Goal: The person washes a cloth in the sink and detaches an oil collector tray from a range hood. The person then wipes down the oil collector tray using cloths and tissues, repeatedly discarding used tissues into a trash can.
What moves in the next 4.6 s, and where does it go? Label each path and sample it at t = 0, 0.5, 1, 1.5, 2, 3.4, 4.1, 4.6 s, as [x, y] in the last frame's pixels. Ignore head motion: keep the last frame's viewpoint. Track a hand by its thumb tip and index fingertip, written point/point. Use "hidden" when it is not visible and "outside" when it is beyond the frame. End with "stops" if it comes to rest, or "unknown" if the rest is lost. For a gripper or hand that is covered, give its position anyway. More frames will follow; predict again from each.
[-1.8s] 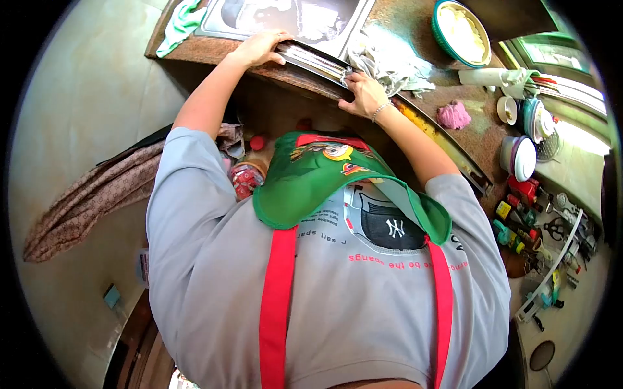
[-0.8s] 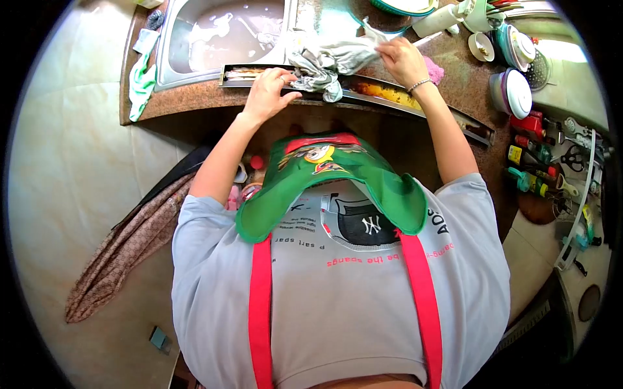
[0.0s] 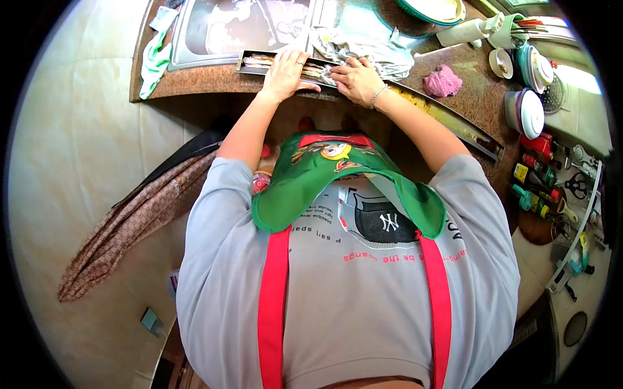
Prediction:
grey-white cloth: [362, 53] [363, 53] [364, 55] [338, 59] [342, 58] [354, 59] [379, 73] [413, 97]
long metal oil collector tray: [387, 92] [378, 90] [381, 89] [380, 90] [378, 91] [381, 96] [398, 96] [397, 104]
left hand: [319, 87]/[309, 55] [319, 87]/[308, 54] [312, 90]/[299, 47] [291, 79]/[276, 41] [296, 85]/[275, 44] [302, 87]/[284, 46] [304, 87]/[289, 48] [302, 86]/[291, 48]
right hand: [339, 83]/[333, 76] [354, 74]/[351, 75] [374, 29]/[378, 25] [285, 87]/[280, 71] [307, 91]/[306, 74] [368, 80]/[364, 76] [416, 47]/[416, 40] [499, 131]/[503, 127]

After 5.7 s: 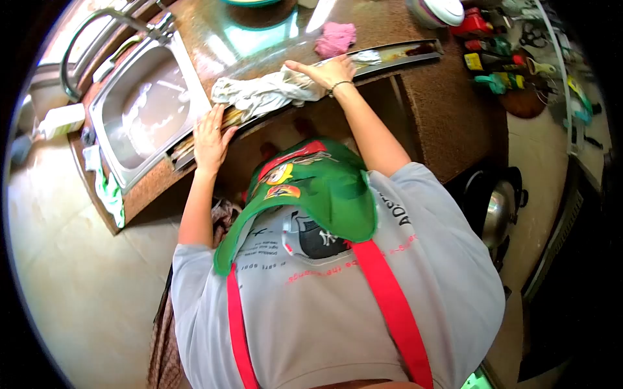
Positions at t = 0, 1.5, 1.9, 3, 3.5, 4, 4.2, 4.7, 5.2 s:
grey-white cloth: [274, 90] [277, 90] [263, 93] [279, 88] [271, 91] [254, 94] [241, 100] [236, 102] [207, 122]
long metal oil collector tray: [304, 91] [283, 98] [287, 95] [284, 96] [281, 96] [277, 97] [274, 98] [269, 100] [254, 110]
left hand: [234, 128]/[222, 106] [233, 127]/[218, 106] [233, 126]/[216, 105] [238, 128]/[214, 109] [238, 128]/[213, 109] [238, 130]/[208, 108] [237, 131]/[200, 107] [196, 155]/[170, 137] [195, 161]/[145, 142]
right hand: [292, 68]/[352, 49] [234, 97]/[236, 88] [277, 79]/[279, 78] [277, 103]/[305, 78] [259, 108]/[286, 81] [249, 112]/[269, 98] [238, 118]/[256, 104] [234, 118]/[253, 105] [205, 127]/[217, 120]

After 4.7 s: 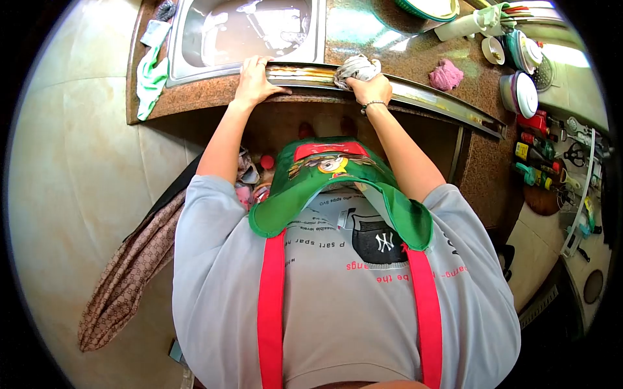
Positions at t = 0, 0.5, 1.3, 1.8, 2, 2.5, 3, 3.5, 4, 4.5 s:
grey-white cloth: [356, 70] [320, 66] [344, 59] [305, 110] [297, 132] [279, 195] [269, 189] [274, 197] stops
long metal oil collector tray: [385, 88] [378, 85] [408, 91] stops
left hand: [286, 90]/[272, 57] [286, 95]/[257, 41] [267, 86]/[258, 77] [269, 163]/[276, 151] [290, 199]/[293, 191] [296, 229]/[295, 228] [271, 220]/[262, 226] [271, 223]/[260, 228] [270, 222]/[259, 225] [311, 235]/[312, 237]
right hand: [348, 81]/[366, 82] [315, 71]/[325, 73] [363, 46]/[337, 40] [304, 102]/[283, 110] [297, 150]/[278, 152] [267, 220]/[263, 220] [265, 208]/[262, 205] [272, 213]/[262, 207] [267, 213]/[259, 207] [333, 172]/[340, 164]

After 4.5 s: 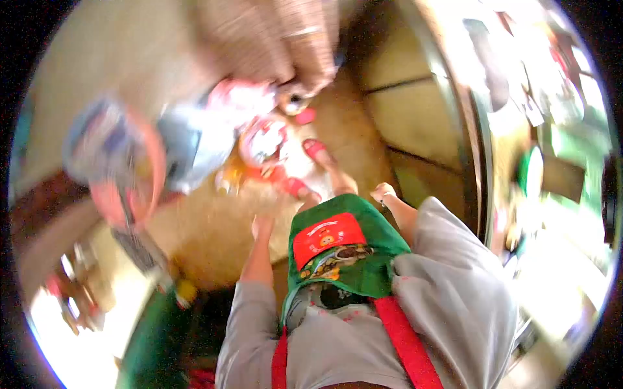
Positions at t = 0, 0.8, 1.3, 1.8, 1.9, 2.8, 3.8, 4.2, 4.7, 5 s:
pink cloth: [498, 223] [498, 223] [498, 223] [500, 222] [503, 214] [505, 207] stops
left hand: [273, 213]/[267, 216] [376, 147]/[369, 142] [435, 176]/[431, 164] [501, 214]/[499, 211] [507, 210]/[505, 208] [521, 214]/[514, 233] [316, 335]/[317, 333] [246, 338]/[245, 336] [205, 388]/[204, 387] outside
right hand: [369, 191]/[376, 193] [423, 228]/[420, 230] [413, 237]/[409, 238] [510, 223]/[509, 223] [517, 218]/[513, 219] [487, 261]/[485, 250] [259, 295]/[259, 289] [231, 308]/[234, 303] [188, 361]/[188, 360] [176, 374]/[176, 372]

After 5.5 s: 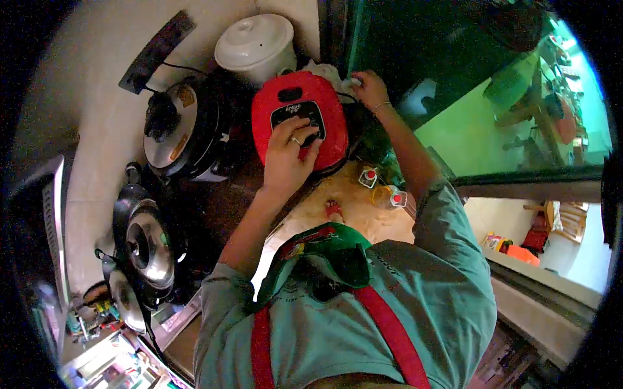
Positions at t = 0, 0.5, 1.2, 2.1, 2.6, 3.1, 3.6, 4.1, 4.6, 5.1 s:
white tissue: [341, 84] [331, 43] [189, 202] outside outside outside stops
left hand: [316, 143]/[313, 130] [315, 94]/[310, 80] [168, 222]/[170, 211] outside outside outside outside outside stops
right hand: [353, 85]/[354, 78] [346, 43]/[343, 40] [211, 142]/[198, 130] outside outside outside outside outside outside outside

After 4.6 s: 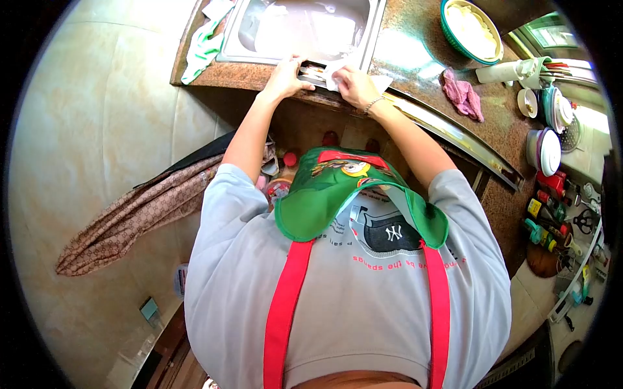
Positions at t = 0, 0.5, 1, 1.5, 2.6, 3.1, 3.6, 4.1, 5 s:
long metal oil collector tray: [417, 112] [418, 111] [420, 111] [423, 110] [429, 113] [429, 114] [429, 115] [428, 115] hidden
white tissue: [350, 77] [359, 75] [363, 77] [379, 85] [415, 105] [414, 104] [415, 102] [406, 100] [403, 102]
right hand: [344, 84]/[335, 75] [347, 79]/[338, 71] [356, 81]/[352, 77] [376, 90]/[376, 88] [424, 113]/[424, 114] [428, 109]/[427, 106] [431, 109]/[427, 103] [416, 112]/[404, 105] [405, 110]/[398, 106]

